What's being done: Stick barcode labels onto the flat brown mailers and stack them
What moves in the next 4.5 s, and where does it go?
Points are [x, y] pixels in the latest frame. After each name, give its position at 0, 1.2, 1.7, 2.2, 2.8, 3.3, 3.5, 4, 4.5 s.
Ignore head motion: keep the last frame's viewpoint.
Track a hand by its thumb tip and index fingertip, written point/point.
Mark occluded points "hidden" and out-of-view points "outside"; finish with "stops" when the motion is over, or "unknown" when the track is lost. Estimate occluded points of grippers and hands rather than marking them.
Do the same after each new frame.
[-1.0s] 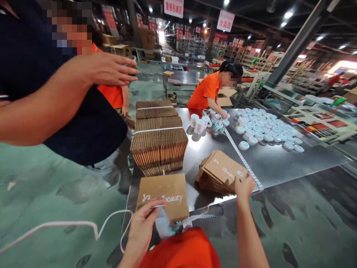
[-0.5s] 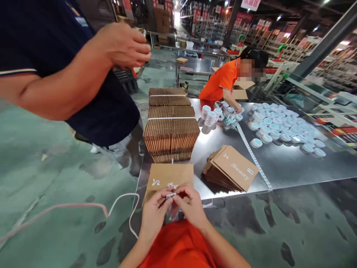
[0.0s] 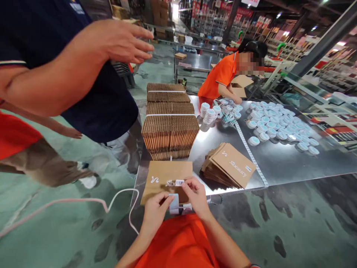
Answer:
barcode label backing strip: [174, 203] [169, 197] [158, 194] [170, 200] [172, 199] [170, 197] stops
flat brown mailer: [168, 182] [168, 182] [171, 182] [199, 174] [238, 162] stops
small white barcode label: [180, 182] [186, 173] [187, 173] [218, 171] [250, 168] stops
small white barcode label: hidden hidden hidden hidden [171, 190] [187, 173] stops
left hand: [173, 195]/[171, 203] [171, 192]/[169, 196] [158, 184]/[156, 188] [169, 189]/[170, 186] [173, 192]/[172, 189] [171, 191]/[169, 194] stops
right hand: [184, 182]/[184, 187] [186, 171]/[190, 174] [188, 180]/[190, 175] unknown

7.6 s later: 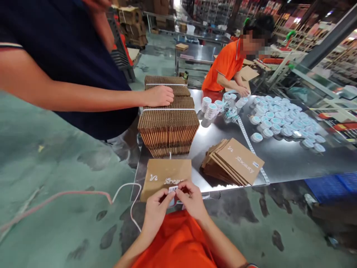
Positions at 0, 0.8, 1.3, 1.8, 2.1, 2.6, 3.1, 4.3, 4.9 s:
barcode label backing strip: [172, 199] [163, 195] [163, 196] [159, 195] [157, 194] [167, 199] stops
flat brown mailer: [167, 179] [167, 179] [167, 179] [168, 180] [171, 180] [242, 158] stops
small white barcode label: [173, 189] [183, 170] [183, 170] [183, 173] [187, 172] [258, 164] [248, 165] stops
small white barcode label: hidden hidden hidden hidden hidden hidden [167, 189] [185, 171] [183, 171]
left hand: [173, 192]/[172, 201] [165, 185]/[165, 191] [165, 186]/[165, 192] [159, 186]/[160, 190] [156, 185]/[156, 190] [167, 189]/[168, 184] [169, 191]/[172, 184] [165, 189]/[167, 190] [166, 189]/[167, 191]
right hand: [176, 189]/[177, 191] [187, 169]/[187, 173] [185, 169]/[187, 173] [194, 171]/[194, 169] [187, 177]/[190, 170] [255, 166]/[265, 165] [176, 187]/[173, 184] [188, 170]/[188, 174] [183, 171]/[188, 174]

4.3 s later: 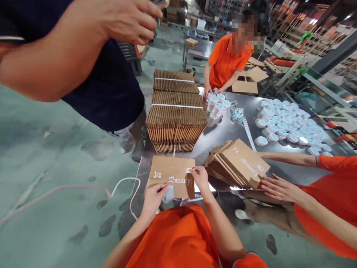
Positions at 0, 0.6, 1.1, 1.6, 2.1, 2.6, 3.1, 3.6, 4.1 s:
barcode label backing strip: [168, 194] [169, 194] [162, 192] [170, 195] [175, 198] [176, 198] [182, 198] [177, 200] [171, 193]
flat brown mailer: [171, 176] [171, 176] [173, 178] [225, 161] [233, 171] stops
small white barcode label: [190, 170] [188, 170] [189, 172] [242, 165] [244, 173] stops
small white barcode label: hidden hidden hidden hidden hidden [176, 192] [184, 192] [179, 191] [189, 172]
left hand: [169, 186]/[170, 187] [170, 187]/[170, 189] [163, 183]/[162, 187] [168, 187]/[170, 184] [174, 189]/[178, 186] [177, 194]/[178, 187] [182, 195]/[180, 192] [178, 194]/[172, 203] [171, 188]/[166, 194]
right hand: [192, 169]/[191, 173] [187, 169]/[192, 173] [194, 174]/[196, 171] [234, 172]/[242, 169] [198, 178]/[197, 175] [178, 194]/[178, 187] [185, 192]/[184, 195] [184, 188]/[183, 191] [191, 170]/[190, 173]

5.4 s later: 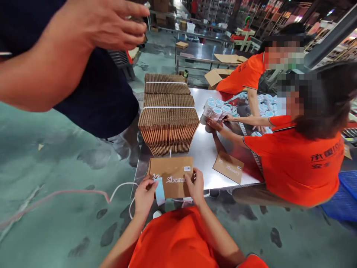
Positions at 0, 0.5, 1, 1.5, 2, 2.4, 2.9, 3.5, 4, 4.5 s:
barcode label backing strip: [160, 191] [169, 196] [172, 196] [172, 198] [167, 192] [168, 193] [168, 193] [165, 192] [163, 192] [169, 196]
flat brown mailer: [171, 177] [226, 168] [227, 169] [227, 169] [227, 169] [227, 169] [227, 169] [227, 169] [227, 169] hidden
flat brown mailer: hidden [167, 177] [167, 177] [167, 177] [167, 177] [167, 177] [167, 177] [169, 179] [181, 174] [227, 168]
small white barcode label: [187, 169] [238, 169] [237, 172] [237, 172] [237, 172] [237, 172] [237, 172] [237, 172] [237, 172] hidden
small white barcode label: hidden hidden [172, 188] [174, 188] [185, 170] [184, 171] [184, 171] [184, 173] [201, 166] [237, 172]
left hand: [157, 181]/[156, 186] [168, 191]/[170, 184] [172, 189]/[171, 187] [174, 190]/[170, 199] [169, 185]/[166, 193] [169, 185]/[165, 193] [169, 186]/[165, 194] [165, 186]/[162, 191] [160, 183]/[159, 184] [170, 189]/[171, 186]
right hand: [187, 175]/[189, 169] [236, 167]/[242, 168] [174, 191]/[174, 189] [176, 188]/[178, 191] [187, 169]/[187, 172] [187, 169]/[186, 172] [185, 169]/[185, 173] [191, 172]/[191, 170] [201, 173]/[207, 164] [211, 170]/[213, 168]

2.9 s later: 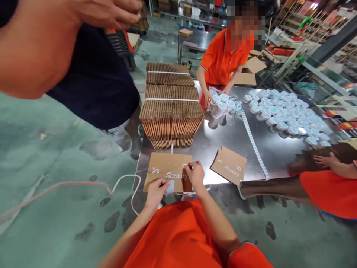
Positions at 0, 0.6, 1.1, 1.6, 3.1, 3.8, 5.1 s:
flat brown mailer: [168, 172] [171, 174] [183, 169] [230, 165] [230, 165] [230, 165] hidden
flat brown mailer: hidden hidden hidden [168, 172] [168, 172] [168, 172] [234, 160]
small white barcode label: [186, 166] [186, 169] [203, 162] [240, 169] [240, 169] [240, 169] hidden
small white barcode label: hidden hidden hidden hidden [186, 166] [185, 166] [247, 163]
left hand: [171, 181]/[167, 188] [166, 180]/[164, 185] [162, 178]/[161, 178] [172, 184]/[173, 181] [171, 182]/[170, 187] [172, 183]/[170, 187] [170, 179]/[170, 178]
right hand: [187, 165]/[187, 168] [193, 167]/[193, 165] [204, 169]/[210, 160] [214, 166]/[215, 165] [189, 165]/[188, 168] [184, 166]/[188, 168] [240, 165]/[247, 165]

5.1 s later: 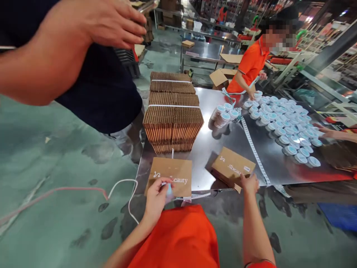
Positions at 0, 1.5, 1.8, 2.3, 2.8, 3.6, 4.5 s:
barcode label backing strip: [168, 191] [168, 192] [167, 192] [168, 190] [160, 188] [177, 192] [178, 196]
flat brown mailer: [170, 177] [170, 177] [170, 177] [170, 177] [172, 176] [234, 170] [234, 170]
small white barcode label: hidden [185, 171] [185, 171] [185, 170] [188, 169] [245, 172] [245, 172]
left hand: [170, 183]/[169, 182] [170, 183]/[168, 190] [170, 184]/[167, 191] [170, 184]/[168, 191] [161, 178]/[159, 185] [177, 186]/[180, 183] [177, 187]/[174, 196]
right hand: [240, 171]/[247, 171] [188, 170]/[187, 173] [188, 170]/[186, 173] [188, 169]/[193, 169] [186, 176]/[191, 168] [192, 179]/[190, 177] [180, 187]/[181, 190]

